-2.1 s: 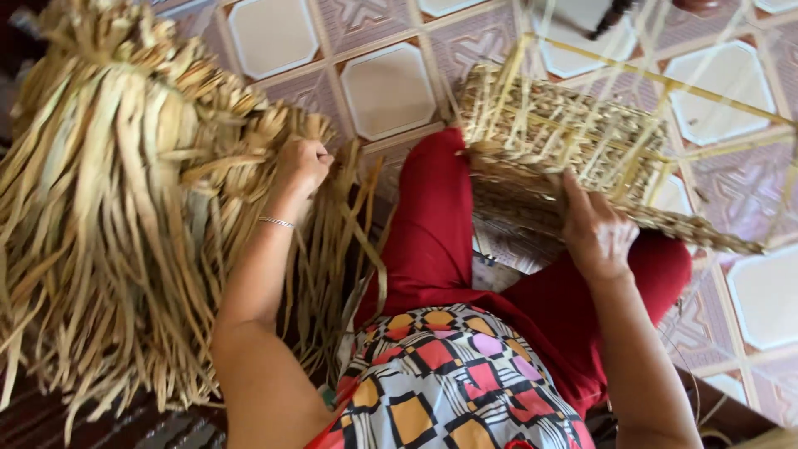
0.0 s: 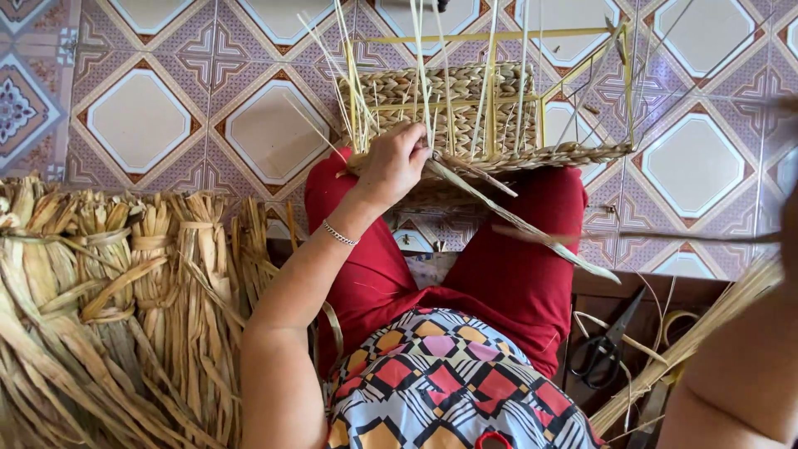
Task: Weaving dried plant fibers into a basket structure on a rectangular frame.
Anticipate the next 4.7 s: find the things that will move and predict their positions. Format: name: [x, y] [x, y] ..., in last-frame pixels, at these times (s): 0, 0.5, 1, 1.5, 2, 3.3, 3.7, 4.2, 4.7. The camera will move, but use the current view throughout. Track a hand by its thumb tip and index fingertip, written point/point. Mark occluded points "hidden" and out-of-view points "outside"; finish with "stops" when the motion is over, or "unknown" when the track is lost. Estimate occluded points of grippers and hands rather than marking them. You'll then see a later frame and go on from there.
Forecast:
long brown dried fiber strand: hidden [556, 173] [551, 172] [534, 164] [531, 154] [527, 197] [535, 174] [531, 156] [542, 172]
left hand: [431, 149]/[426, 139] [422, 170]/[418, 174] [432, 144]/[422, 116] [431, 144]/[435, 149] [457, 180]/[442, 170] [450, 144]/[460, 143] [461, 184]/[474, 163] [463, 164]/[463, 154] [458, 162]/[461, 161]

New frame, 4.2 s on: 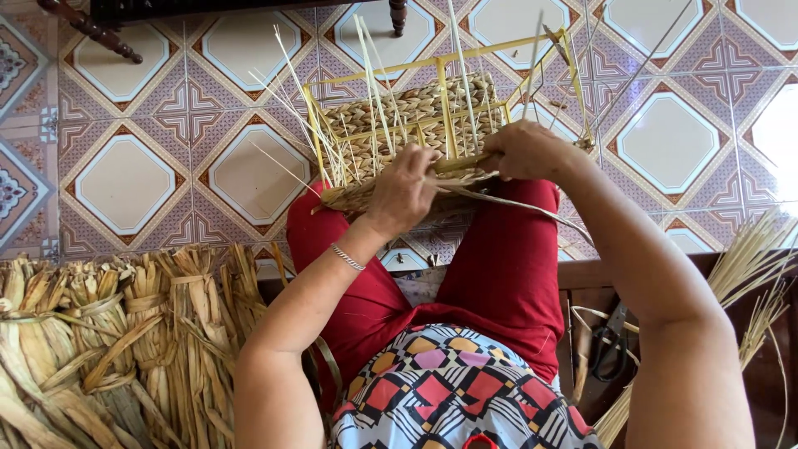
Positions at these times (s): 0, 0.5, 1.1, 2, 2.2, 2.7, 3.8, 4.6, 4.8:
woven basket on yellow rectangular frame: [439, 130] [440, 130] [446, 132] [432, 133] [431, 132] [428, 139] [431, 130] [426, 132] [423, 133]
long brown dried fiber strand: [499, 157] [512, 171] [519, 188] [574, 215] [485, 95] [433, 103] [440, 120] [590, 166] [585, 180]
left hand: [435, 175]/[433, 165] [430, 173]/[433, 172] [441, 158]/[437, 140] [446, 175]/[445, 172] [445, 164]/[440, 155] [428, 166]/[430, 167] [429, 174]/[435, 180] [457, 151]/[452, 156] [464, 155]/[457, 158]
right hand: [481, 174]/[488, 173] [441, 160]/[464, 158] [484, 181]/[492, 167] [664, 271]/[643, 257] [698, 198]/[632, 215] [464, 154]/[461, 142] [471, 183]/[469, 186] [525, 187]/[524, 177] [495, 205]/[502, 196]

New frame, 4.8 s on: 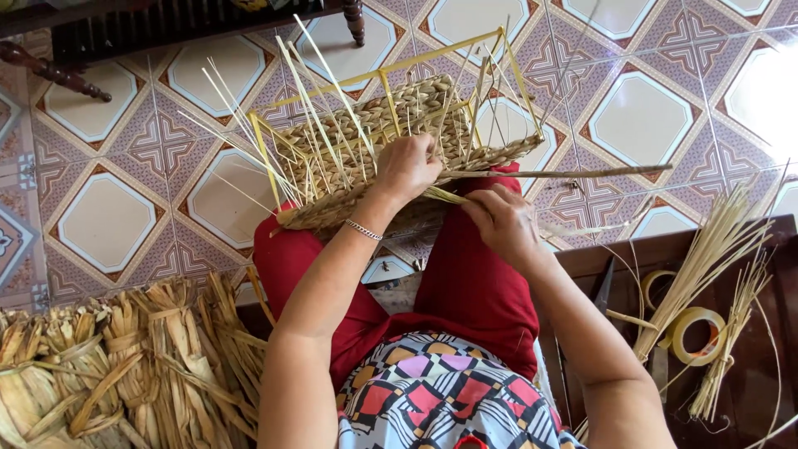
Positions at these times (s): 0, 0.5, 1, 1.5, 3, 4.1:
long brown dried fiber strand: [555, 173] [549, 185] [536, 189] [530, 195] [556, 185] [524, 198]
left hand: [436, 159]/[429, 162] [423, 190]/[436, 162] [426, 178]/[441, 167] [442, 170]/[441, 160] [446, 194]/[455, 163] [448, 150]/[442, 137]
right hand: [467, 206]/[472, 196] [481, 181]/[480, 180] [479, 181]/[494, 183] [528, 159]/[531, 159] [489, 174]/[487, 171] [496, 178]/[507, 178]

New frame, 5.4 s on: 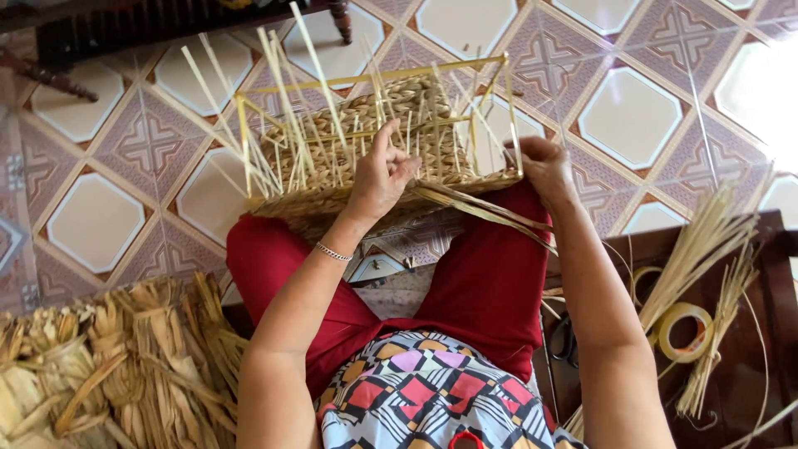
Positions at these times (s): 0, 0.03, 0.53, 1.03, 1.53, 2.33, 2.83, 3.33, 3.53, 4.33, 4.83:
woven basket on yellow rectangular frame: [374, 147] [376, 146] [368, 164] [371, 164] [382, 162] stops
long curved tan fiber strand: hidden hidden [276, 363] [264, 372] [362, 321] [606, 227] [572, 193] [548, 215] [551, 199] [551, 201] [558, 204]
left hand: [417, 163]/[398, 124] [412, 163]/[393, 125] [215, 299]/[209, 296] [198, 332]/[201, 334] [387, 226]/[396, 222] [422, 182]/[418, 168] [421, 202]/[419, 199] [426, 171]/[425, 161] [429, 168]/[425, 144] [458, 215]/[453, 195] [450, 193]/[443, 189]
right hand: [508, 157]/[507, 150] [510, 156]/[507, 151] [518, 157]/[501, 163] [512, 161]/[508, 151] [530, 168]/[543, 148] [678, 135]/[673, 125] [441, 195]/[448, 188] [453, 203]/[454, 190] [466, 214]/[468, 197] [508, 194]/[517, 195] [477, 200]/[485, 189]

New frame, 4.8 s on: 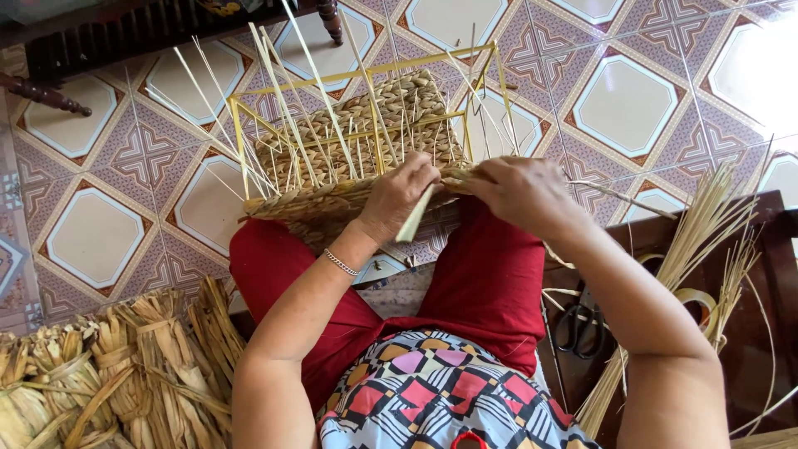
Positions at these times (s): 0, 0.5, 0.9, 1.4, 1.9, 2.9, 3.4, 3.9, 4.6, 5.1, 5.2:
long curved tan fiber strand: [549, 185] [549, 186] [541, 194] [510, 204] [540, 192] [536, 172] [540, 179] [535, 172] [544, 183] [529, 174] [528, 176]
left hand: [440, 179]/[433, 176] [442, 154]/[429, 152] [441, 155]/[429, 143] [434, 156]/[429, 135] [456, 160]/[454, 163] [457, 171]/[461, 158] [460, 170]/[451, 163] [462, 153]/[448, 132] [465, 188]/[480, 167] [482, 182]/[482, 167] [477, 185]/[481, 165]
right hand: [467, 184]/[475, 173] [467, 180]/[482, 179] [515, 186]/[524, 188] [508, 198]/[519, 183] [492, 184]/[479, 157] [496, 172]/[511, 172] [468, 171]/[487, 169] [505, 183]/[516, 178] [518, 184]/[519, 183] [517, 177]/[516, 166] [522, 177]/[521, 169]

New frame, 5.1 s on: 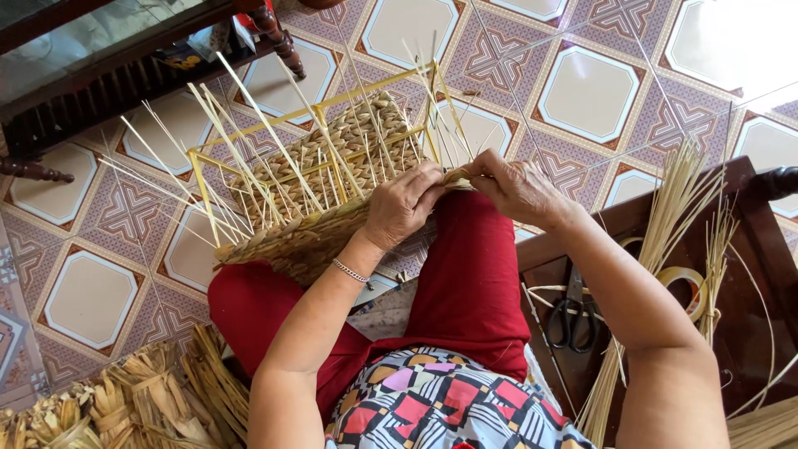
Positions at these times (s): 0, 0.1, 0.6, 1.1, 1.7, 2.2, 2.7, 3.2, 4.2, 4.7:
woven basket on yellow rectangular frame: [327, 182] [324, 185] [325, 184] [324, 181] [326, 177] [317, 182] [295, 198] [313, 204] [313, 201] [246, 216]
long curved tan fiber strand: [486, 175] [486, 177] [535, 174] [463, 177] [466, 182] [459, 179] [430, 202] [446, 194] [446, 192] hidden
golden dried fiber strip: hidden hidden hidden hidden hidden hidden hidden hidden [199, 356] [379, 248]
left hand: [442, 190]/[439, 176] [439, 193]/[438, 174] [450, 193]/[439, 182] [429, 185]/[427, 184] [426, 153]/[412, 137] [195, 227]/[197, 232] [180, 267]/[191, 269] [122, 345]/[125, 338] [188, 339]/[187, 339] [375, 258]/[362, 248]
right hand: [475, 180]/[473, 168] [480, 179]/[478, 171] [484, 174]/[505, 177] [453, 167]/[474, 161] [462, 168]/[472, 165] [453, 164]/[461, 161] [424, 187]/[431, 181] [445, 177]/[448, 172] [443, 171]/[449, 164] [401, 229]/[388, 220]

